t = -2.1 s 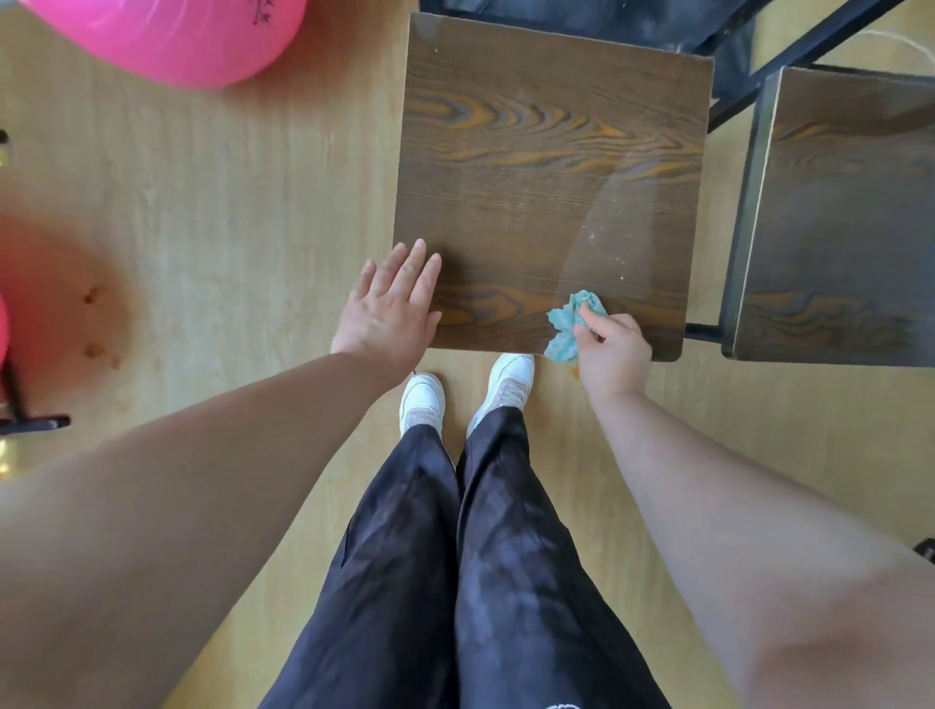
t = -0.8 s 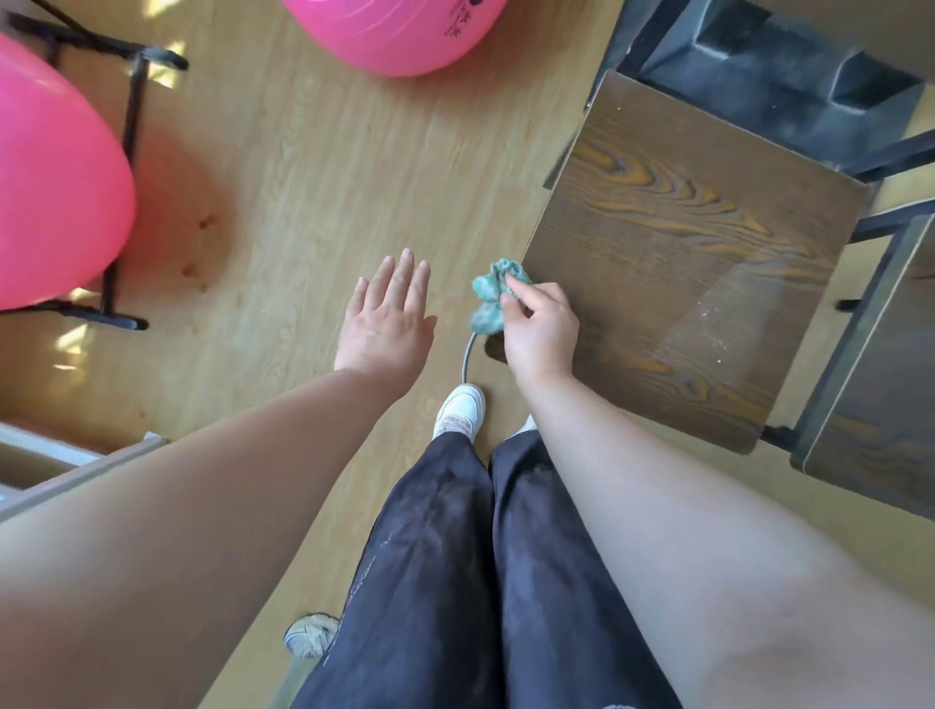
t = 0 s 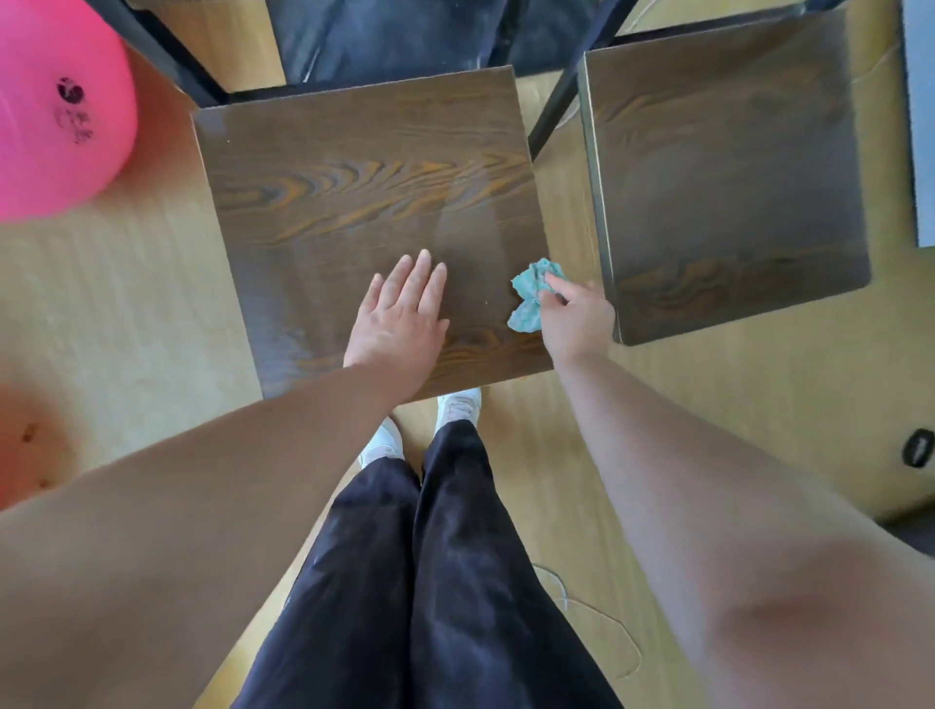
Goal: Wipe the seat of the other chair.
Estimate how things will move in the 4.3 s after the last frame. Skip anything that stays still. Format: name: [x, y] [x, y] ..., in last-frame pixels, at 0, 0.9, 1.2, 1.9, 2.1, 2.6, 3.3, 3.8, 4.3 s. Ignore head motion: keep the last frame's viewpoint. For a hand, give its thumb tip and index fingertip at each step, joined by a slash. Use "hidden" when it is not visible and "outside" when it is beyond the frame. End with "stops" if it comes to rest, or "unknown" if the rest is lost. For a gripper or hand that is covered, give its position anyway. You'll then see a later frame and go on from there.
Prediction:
light blue cleaning cloth: [533, 294] [365, 332] [286, 365] [298, 327] [398, 265] [516, 246] [408, 261] [270, 294] [196, 310]
left hand: [436, 312]/[431, 259] [283, 370]/[255, 322] [224, 405]/[182, 362] [243, 392]/[206, 346] [311, 337]/[286, 281] [409, 277]/[397, 222] [283, 317]/[262, 262] [169, 347]/[137, 294] [161, 352]/[124, 300]
right hand: [550, 294]/[548, 275] [379, 332]/[368, 310] [301, 362]/[287, 344] [314, 322]/[303, 301] [419, 262]/[409, 239] [532, 250]/[529, 227] [425, 263]/[420, 236] [285, 297]/[277, 271] [209, 313]/[201, 289]

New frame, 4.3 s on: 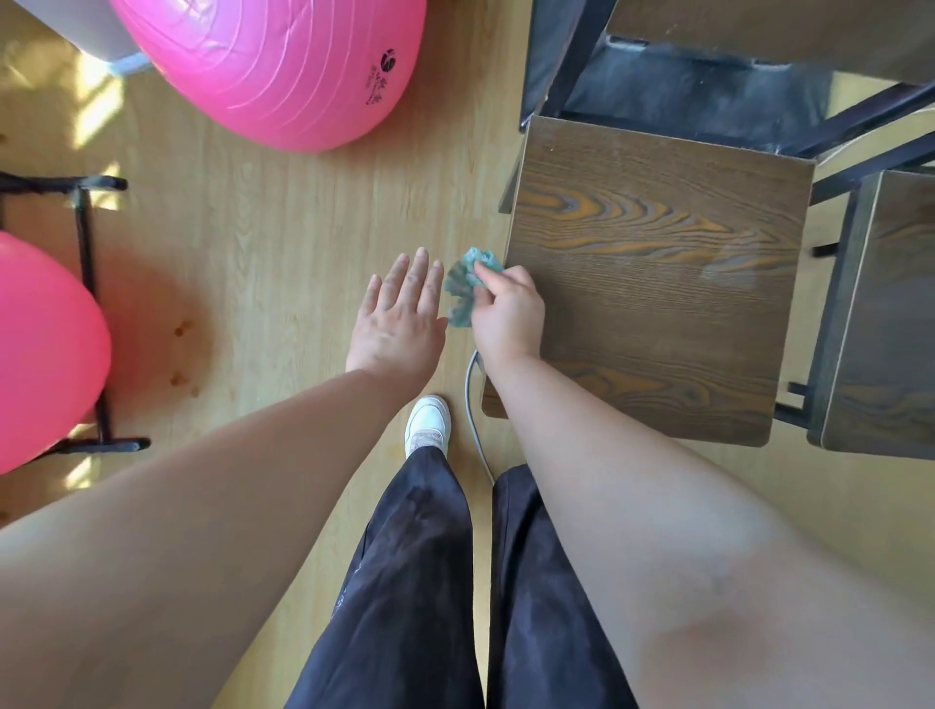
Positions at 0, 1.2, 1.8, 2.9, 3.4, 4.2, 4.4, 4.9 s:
light blue cleaning cloth: [469, 284] [763, 262] [664, 244] [525, 263] [587, 268] [751, 226] [715, 197] [596, 157]
left hand: [437, 311]/[426, 256] [668, 263]/[674, 211] [556, 254]/[552, 201] [436, 286]/[422, 233] [513, 284]/[506, 231] [596, 219]/[594, 166] [564, 204]/[560, 150] [474, 198]/[459, 144]
right hand: [483, 290]/[479, 266] [783, 270]/[780, 244] [678, 249]/[676, 233] [539, 272]/[534, 244] [608, 271]/[601, 245] [765, 230]/[778, 210] [718, 205]/[739, 178] [602, 163]/[610, 133]

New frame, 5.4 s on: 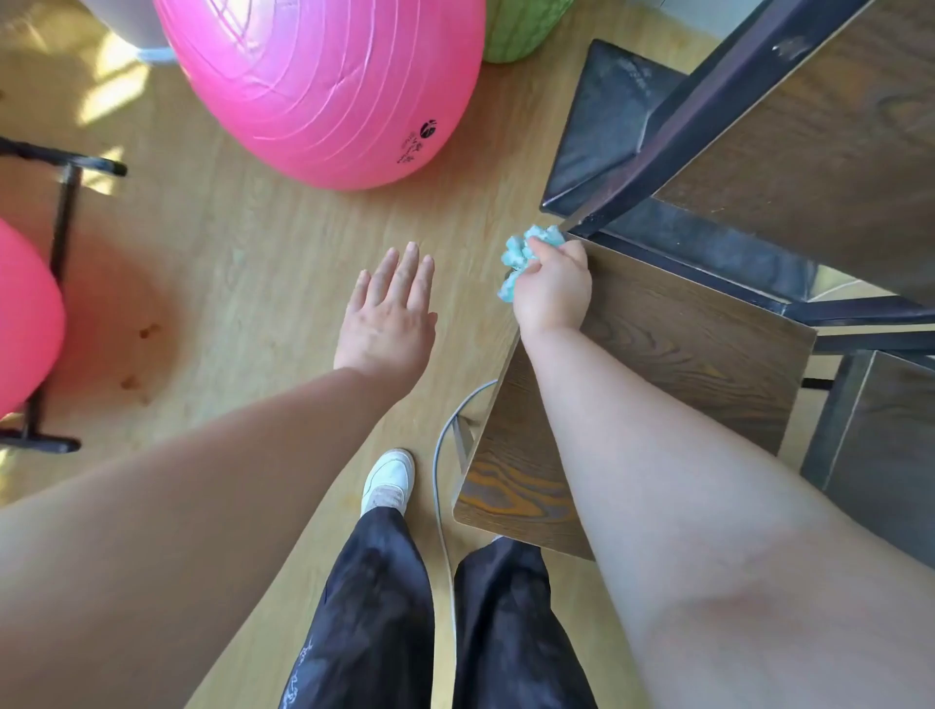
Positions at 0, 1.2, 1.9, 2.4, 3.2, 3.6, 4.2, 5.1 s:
light blue cleaning cloth: [526, 257] [742, 443] [633, 424] [500, 417] [668, 480] [734, 518] [674, 523] [457, 483]
left hand: [423, 311]/[416, 253] [594, 414]/[603, 361] [490, 421]/[489, 368] [427, 433]/[425, 378] [516, 455]/[526, 404] [604, 480]/[618, 431] [531, 475]/[543, 425] [427, 443]/[431, 387]
right hand: [538, 265]/[532, 239] [768, 451]/[759, 427] [650, 435]/[643, 405] [519, 427]/[508, 400] [689, 494]/[685, 464] [754, 537]/[750, 507] [690, 539]/[687, 504] [469, 490]/[465, 451]

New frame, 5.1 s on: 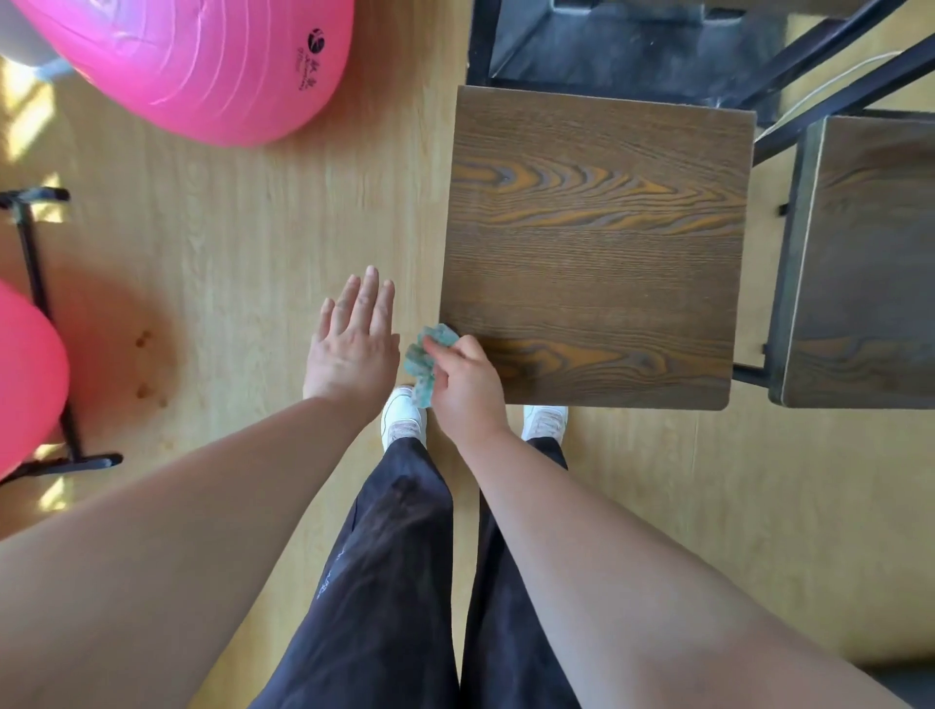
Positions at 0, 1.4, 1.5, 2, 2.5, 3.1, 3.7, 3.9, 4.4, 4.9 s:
light blue cleaning cloth: [427, 363] [712, 262] [698, 247] [537, 220] [409, 249] [551, 335] [627, 352] [616, 351] [500, 361] [387, 372]
left hand: [386, 331]/[374, 277] [574, 281]/[571, 230] [554, 275]/[550, 223] [422, 282]/[405, 232] [308, 310]/[279, 260] [384, 340]/[372, 284] [519, 350]/[522, 299] [499, 356]/[501, 305] [406, 368]/[395, 317] [317, 389]/[296, 341]
right hand: [439, 366]/[427, 332] [729, 271]/[734, 240] [715, 254]/[717, 224] [550, 227]/[549, 194] [424, 253]/[407, 229] [572, 339]/[556, 314] [644, 363]/[639, 321] [634, 357]/[632, 318] [515, 361]/[503, 330] [401, 373]/[388, 350]

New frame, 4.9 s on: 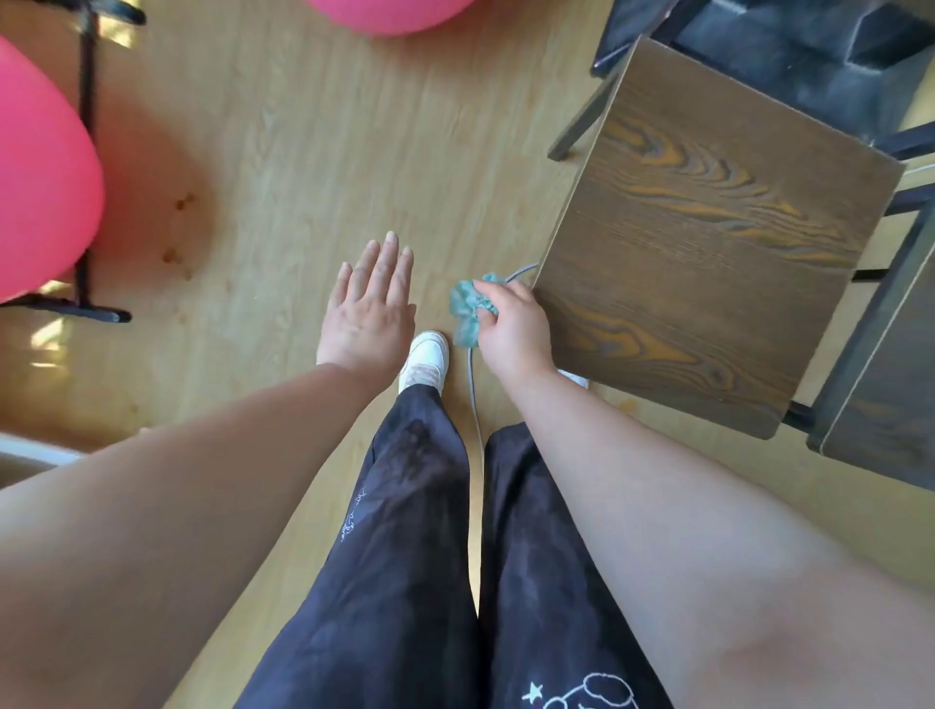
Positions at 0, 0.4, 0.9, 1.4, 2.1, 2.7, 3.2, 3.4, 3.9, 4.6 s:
light blue cleaning cloth: [470, 307] [480, 244] [656, 239] [743, 276] [738, 278] [728, 273] [729, 274] [727, 275] [756, 290] [726, 331]
left hand: [402, 302]/[395, 247] [405, 277]/[393, 217] [620, 249]/[610, 207] [742, 266]/[732, 276] [715, 265]/[709, 269] [712, 261]/[708, 270] [717, 255]/[727, 255] [674, 272]/[658, 266] [697, 282]/[694, 275] [668, 303]/[670, 297]
right hand: [485, 312]/[477, 285] [495, 246]/[498, 211] [673, 246]/[687, 217] [752, 278]/[753, 270] [786, 291]/[780, 282] [754, 282]/[762, 251] [746, 289]/[746, 266] [765, 291]/[769, 268] [814, 315]/[814, 308] [787, 342]/[788, 336]

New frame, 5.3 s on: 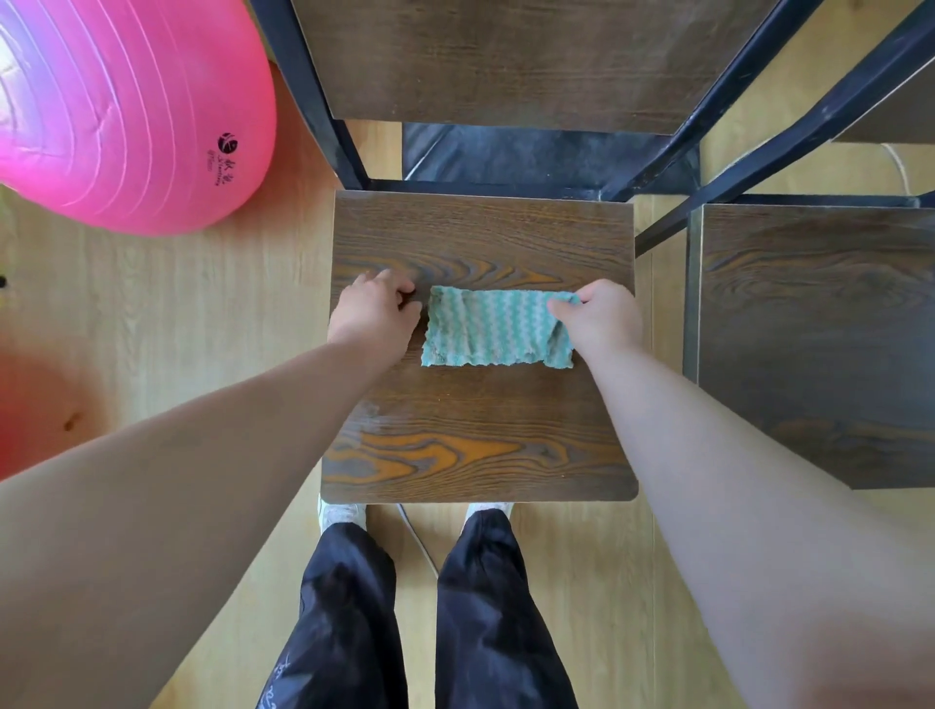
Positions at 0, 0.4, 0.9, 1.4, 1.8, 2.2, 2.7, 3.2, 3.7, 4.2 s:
light blue cleaning cloth: [498, 327] [447, 327] [437, 321] [449, 321] [604, 278] [519, 290] [345, 356] [432, 350] [593, 356] [432, 409]
left hand: [412, 300]/[407, 286] [360, 323]/[346, 291] [338, 334]/[326, 294] [355, 339]/[352, 284] [374, 300]/[367, 245] [352, 326]/[346, 278] [279, 363]/[271, 312] [331, 369]/[328, 318] [376, 381]/[369, 329] [334, 403]/[333, 351]
right hand: [557, 300]/[573, 323] [455, 309]/[458, 294] [434, 323]/[458, 289] [467, 317]/[457, 300] [605, 262]/[619, 260] [520, 290]/[520, 270] [353, 375]/[335, 355] [443, 369]/[429, 343] [605, 352]/[606, 328] [438, 414]/[437, 400]

